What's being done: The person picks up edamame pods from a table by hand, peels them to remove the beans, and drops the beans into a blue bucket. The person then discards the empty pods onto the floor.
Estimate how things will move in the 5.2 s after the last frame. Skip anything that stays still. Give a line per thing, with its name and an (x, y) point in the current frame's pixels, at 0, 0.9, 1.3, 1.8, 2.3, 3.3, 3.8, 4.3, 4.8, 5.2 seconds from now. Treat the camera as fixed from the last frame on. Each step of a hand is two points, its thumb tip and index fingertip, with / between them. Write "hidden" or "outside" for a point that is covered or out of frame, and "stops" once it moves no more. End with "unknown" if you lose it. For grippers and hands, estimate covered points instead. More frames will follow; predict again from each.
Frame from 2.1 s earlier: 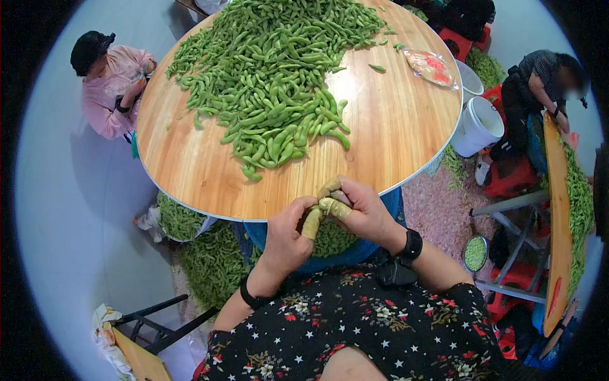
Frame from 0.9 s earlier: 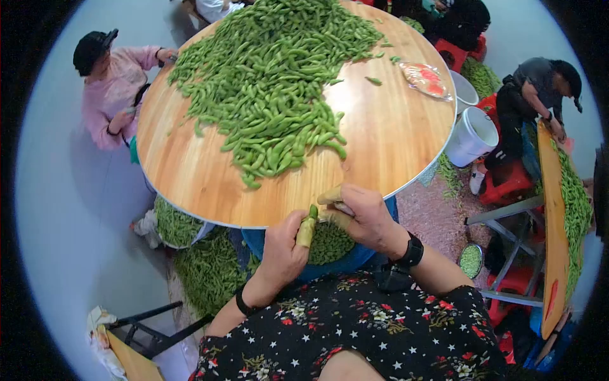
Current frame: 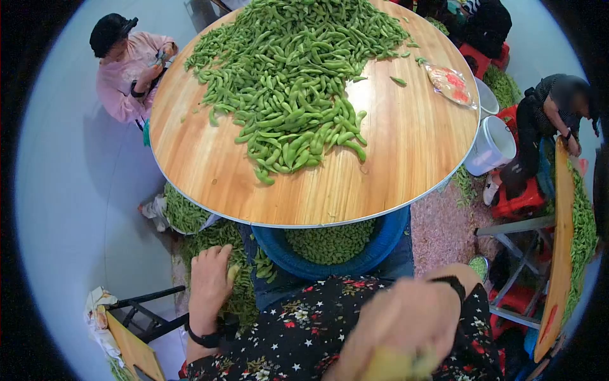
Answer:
small knife with wooden handle: hidden hidden hidden hidden hidden (351, 210) (350, 206) (358, 215) (345, 223) (353, 236)
green edamame pod: hidden hidden hidden (305, 208) (318, 225) (334, 208) (333, 211) (320, 202) (315, 215) (326, 217)
left hand: (233, 268)/(229, 247) (283, 131)/(288, 126) (311, 197)/(312, 172) (295, 222)/(297, 210) (308, 237)/(309, 228) (324, 223)/(328, 205) (325, 227)/(326, 214) (314, 214)/(316, 201) (320, 221)/(317, 210) (313, 225)/(319, 210)
right hand: (413, 379)/outside (322, 259)/(320, 253) (345, 183)/(336, 181) (321, 221)/(312, 203) (344, 240)/(329, 220) (334, 216)/(336, 214) (334, 217)/(337, 212) (346, 223)/(345, 222) (339, 230)/(335, 223) (344, 229)/(347, 218)

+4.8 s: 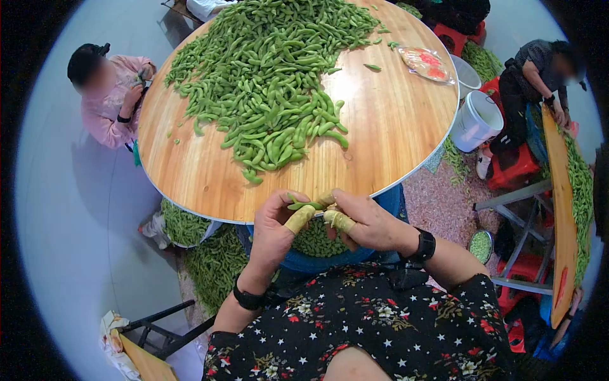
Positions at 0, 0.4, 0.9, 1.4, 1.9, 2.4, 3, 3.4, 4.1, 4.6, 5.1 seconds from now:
small knife with wooden handle: (333, 209) (344, 220) (356, 235) (347, 244) (343, 209) (344, 198) (338, 208) (330, 221) (322, 178) (327, 170) (327, 184)
green edamame pod: (304, 205) (315, 205) (326, 233) (326, 231) (323, 221) (327, 210) (317, 209) (313, 233) hidden hidden hidden
left hand: (309, 210)/(305, 200) (303, 214)/(307, 200) (312, 238)/(318, 229) (311, 240)/(319, 227) (321, 233)/(321, 221) (320, 223)/(321, 209) (310, 215)/(309, 210) (307, 243)/(307, 232) (276, 148)/(270, 140) (300, 184)/(309, 158) (299, 182)/(304, 167)
right hand: (328, 216)/(324, 210) (334, 214)/(335, 204) (336, 225)/(332, 235) (330, 232)/(329, 242) (329, 219)/(329, 214) (331, 211)/(326, 205) (325, 217)/(323, 204) (325, 231)/(318, 225) (318, 185)/(316, 175) (325, 175)/(314, 170) (325, 186)/(311, 177)

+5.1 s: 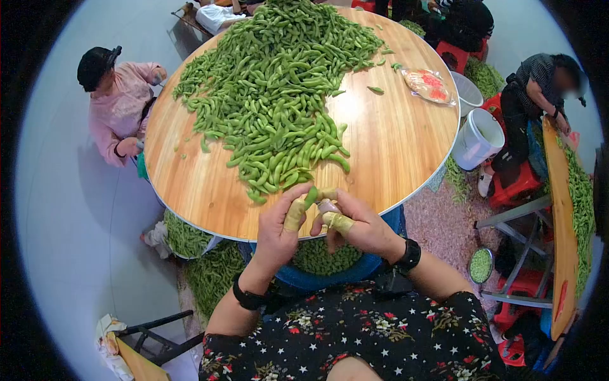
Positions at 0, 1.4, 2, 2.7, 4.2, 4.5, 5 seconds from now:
small knife with wooden handle: (328, 208) (343, 213) (343, 213) (335, 226) (330, 209) (333, 230) (341, 250)
green edamame pod: (310, 197) (320, 215) (321, 223) (317, 236) hidden hidden hidden
green edamame pod: hidden hidden hidden hidden (317, 200) (325, 220) (320, 231)
left hand: (301, 205)/(307, 190) (312, 222)/(313, 216) (317, 232)/(319, 225) (314, 241)/(311, 240) (308, 215)/(310, 192) (313, 238)/(318, 212) (314, 242)/(315, 223)
right hand: (326, 210)/(313, 200) (329, 220)/(337, 210) (336, 216)/(337, 209) (323, 237)/(318, 233) (326, 213)/(319, 208) (329, 231)/(322, 229) (327, 234)/(320, 237)

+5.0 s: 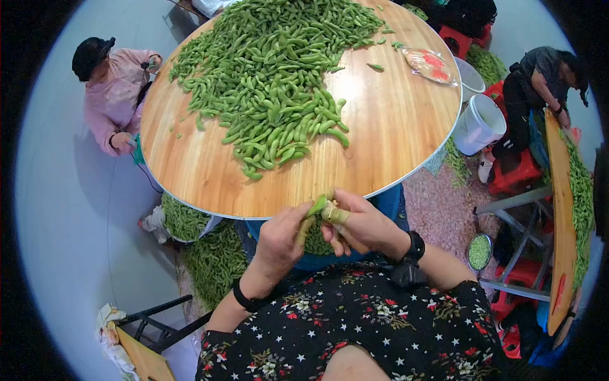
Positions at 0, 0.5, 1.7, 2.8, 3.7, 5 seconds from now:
small knife with wooden handle: (339, 227) (334, 197) (344, 209) (338, 201) (339, 204) (340, 196)
green edamame pod: (317, 206) (313, 207) (292, 206) (316, 210) (318, 209) (251, 210)
left hand: (311, 218)/(312, 198) (311, 220)/(312, 208) (304, 219)/(305, 204) (314, 216)/(312, 216) (316, 223)/(310, 221) (264, 95)/(264, 88)
right hand: (324, 209)/(317, 213) (323, 203)/(326, 194) (332, 230)/(334, 223) (319, 217)/(318, 212) (325, 213)/(326, 201) (337, 200)/(323, 197)

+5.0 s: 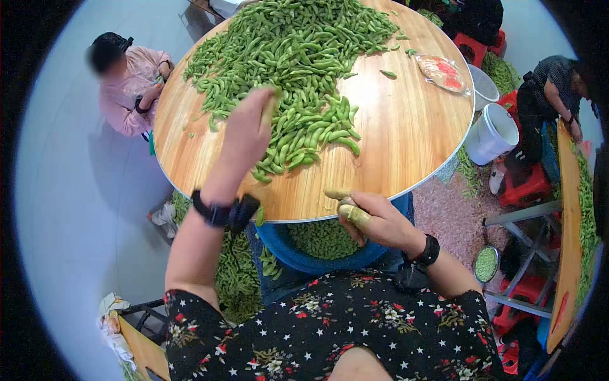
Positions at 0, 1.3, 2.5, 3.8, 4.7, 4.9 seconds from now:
small knife with wooden handle: (346, 205) (342, 223) (340, 192) (339, 184) (338, 227) (338, 214)
green edamame pod: hidden (317, 196) (325, 196) (320, 201) (317, 212) (323, 210)
left hand: (274, 101)/(274, 93) (308, 203)/(320, 185) (313, 209)/(317, 193) (309, 211)/(311, 199) (314, 244)/(305, 240) (322, 239)/(314, 236)
right hand: (342, 208)/(330, 205) (326, 199)/(315, 199) (325, 203)/(335, 194) (333, 197)/(334, 191) (316, 219)/(318, 227) (316, 224)/(317, 227)

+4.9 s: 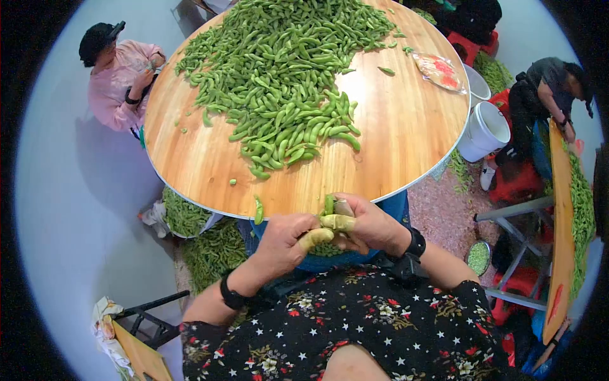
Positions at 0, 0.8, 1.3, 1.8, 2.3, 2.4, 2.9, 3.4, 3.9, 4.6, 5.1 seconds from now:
small knife with wooden handle: (344, 210) (340, 223) (334, 212) (336, 198) (340, 200) (343, 204) (342, 209) (353, 226) (346, 185) (341, 192) (330, 177)
green edamame pod: (260, 173) (265, 200) (270, 219) (325, 190) (331, 191) (337, 197) (335, 204) (330, 197) (330, 189) (321, 203) hidden
left hand: (328, 236)/(318, 233) (258, 183)/(260, 170) (271, 228)/(273, 213) (316, 199)/(324, 181) (317, 203)/(327, 175) (324, 207)/(335, 180) (325, 213)/(333, 190) (324, 209)/(323, 197) (318, 199)/(325, 193) (315, 212)/(316, 209) (258, 150)/(266, 140)
right hand: (322, 221)/(322, 224) (334, 228)/(325, 222) (326, 221)/(318, 218) (334, 202)/(329, 209) (335, 201)/(331, 204) (339, 205)/(333, 207) (336, 210)/(327, 207) (335, 201)/(329, 207) (334, 192)/(337, 183) (324, 203)/(330, 199) (322, 182)/(313, 170)

